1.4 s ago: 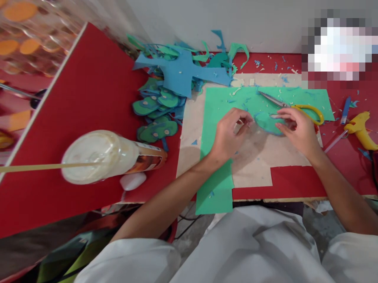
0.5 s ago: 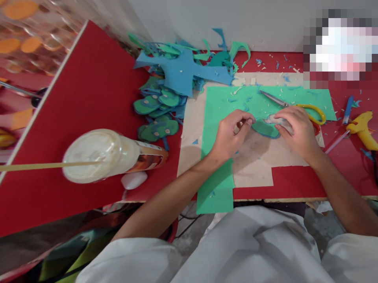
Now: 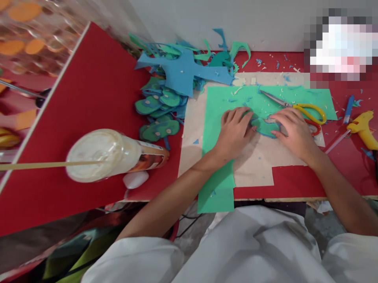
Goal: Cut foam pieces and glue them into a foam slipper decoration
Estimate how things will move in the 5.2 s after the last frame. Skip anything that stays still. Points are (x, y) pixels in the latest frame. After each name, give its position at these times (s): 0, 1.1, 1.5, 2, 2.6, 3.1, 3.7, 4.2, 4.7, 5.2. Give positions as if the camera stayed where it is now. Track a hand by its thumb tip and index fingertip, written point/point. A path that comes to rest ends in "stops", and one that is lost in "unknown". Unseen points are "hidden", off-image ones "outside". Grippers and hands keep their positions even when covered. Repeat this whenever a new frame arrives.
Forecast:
green and blue foam slipper sole: (266, 128) (270, 128) (269, 130) (277, 122) (267, 123) (270, 129) stops
left hand: (253, 127)/(254, 116) (259, 127)/(258, 130) (265, 131)/(267, 130) (243, 110)/(241, 102) (256, 126)/(256, 125) (259, 130)/(260, 129) (263, 131)/(262, 130) (264, 132)/(260, 135) (261, 129)/(256, 134) (262, 126)/(258, 133)
right hand: (271, 129)/(266, 120) (271, 129)/(272, 130) (270, 131)/(271, 129) (275, 122)/(278, 120) (296, 111)/(293, 111) (304, 103)/(306, 104) (267, 134)/(270, 129) (265, 132)/(272, 135) (270, 127)/(277, 133) (270, 129)/(278, 134)

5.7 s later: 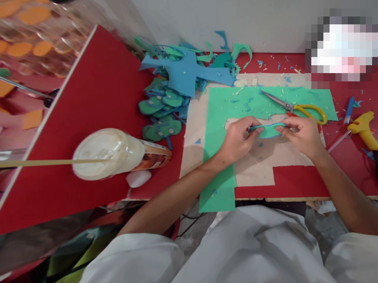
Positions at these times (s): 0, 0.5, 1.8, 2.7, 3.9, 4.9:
green and blue foam slipper sole: (268, 130) (268, 131) (275, 125) (274, 127) (273, 124) (277, 125)
left hand: (261, 128)/(257, 134) (261, 128)/(259, 134) (257, 125)/(248, 136) (250, 117)/(255, 113) (248, 116)/(254, 107) (260, 138)/(282, 133)
right hand: (271, 128)/(281, 135) (271, 128)/(281, 135) (281, 121)/(279, 117) (285, 124)/(282, 135) (287, 124)/(283, 136) (282, 127)/(271, 129)

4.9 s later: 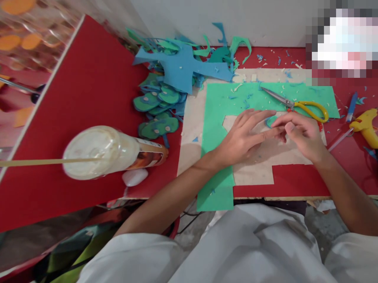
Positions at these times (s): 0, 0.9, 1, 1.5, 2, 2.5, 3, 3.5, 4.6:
left hand: (260, 136)/(282, 131) (270, 153)/(280, 148) (271, 154)/(280, 149) (267, 153)/(279, 152) (267, 154)/(276, 154) (270, 154)/(281, 148) (266, 146)/(277, 146) (267, 146)/(274, 148) (225, 86)/(235, 67)
right hand: (282, 125)/(271, 127) (264, 153)/(283, 156) (264, 153)/(286, 156) (266, 152)/(280, 159) (270, 149)/(272, 162) (264, 153)/(278, 160) (266, 141)/(265, 150) (267, 148)/(270, 153) (304, 108)/(300, 107)

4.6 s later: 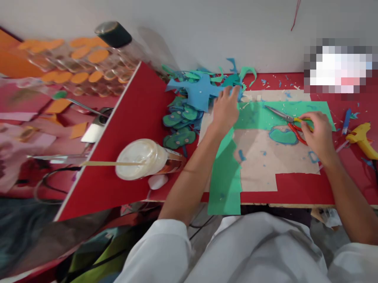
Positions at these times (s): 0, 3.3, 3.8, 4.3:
scissors with red and yellow handles: (291, 119) (297, 109) (303, 110) (296, 117)
large blue foam sheet: (200, 91) (239, 62) (241, 54) (244, 44)
left hand: (233, 105)/(242, 89) (240, 73)/(241, 73) unknown
right hand: (302, 122)/(298, 121) (304, 120)/(310, 111) (295, 125)/(311, 115) (288, 135)/(304, 123)

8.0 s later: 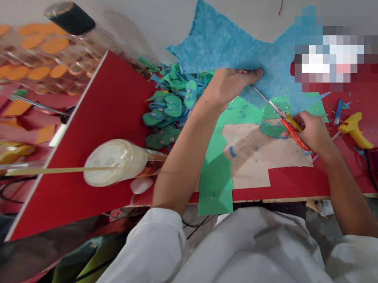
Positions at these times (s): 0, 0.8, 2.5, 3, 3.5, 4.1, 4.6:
large blue foam sheet: (260, 60) (262, 62) (259, 60) (250, 52) (254, 53) (259, 57) (262, 61)
left hand: (263, 73)/(262, 76) (268, 78)/(266, 71) (263, 71)/(257, 78) (256, 68)/(251, 72) (254, 65)/(255, 65) (259, 70)/(265, 66) (261, 74)/(265, 74)
right hand: (276, 128)/(289, 123) (275, 127)/(287, 121) (276, 129)/(288, 123) (276, 130)/(289, 123) (276, 129)/(290, 122) (277, 126)/(294, 125) (279, 124)/(296, 129)

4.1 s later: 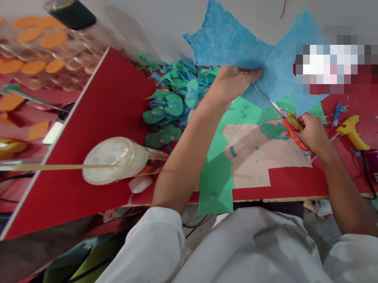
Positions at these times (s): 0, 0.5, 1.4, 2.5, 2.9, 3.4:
scissors with red and yellow handles: (282, 113) (282, 114) (287, 110) (312, 99) (327, 93) outside
large blue foam sheet: (263, 60) (266, 64) (195, 41) (194, 86) stops
small blue foam piece: hidden hidden (245, 119) (257, 100) (256, 63) (262, 66)
left hand: (261, 72)/(267, 68) (263, 75)/(266, 76) (211, 42)/(216, 55) (251, 104)/(253, 101) (250, 69)/(260, 69) (256, 72)/(256, 81)

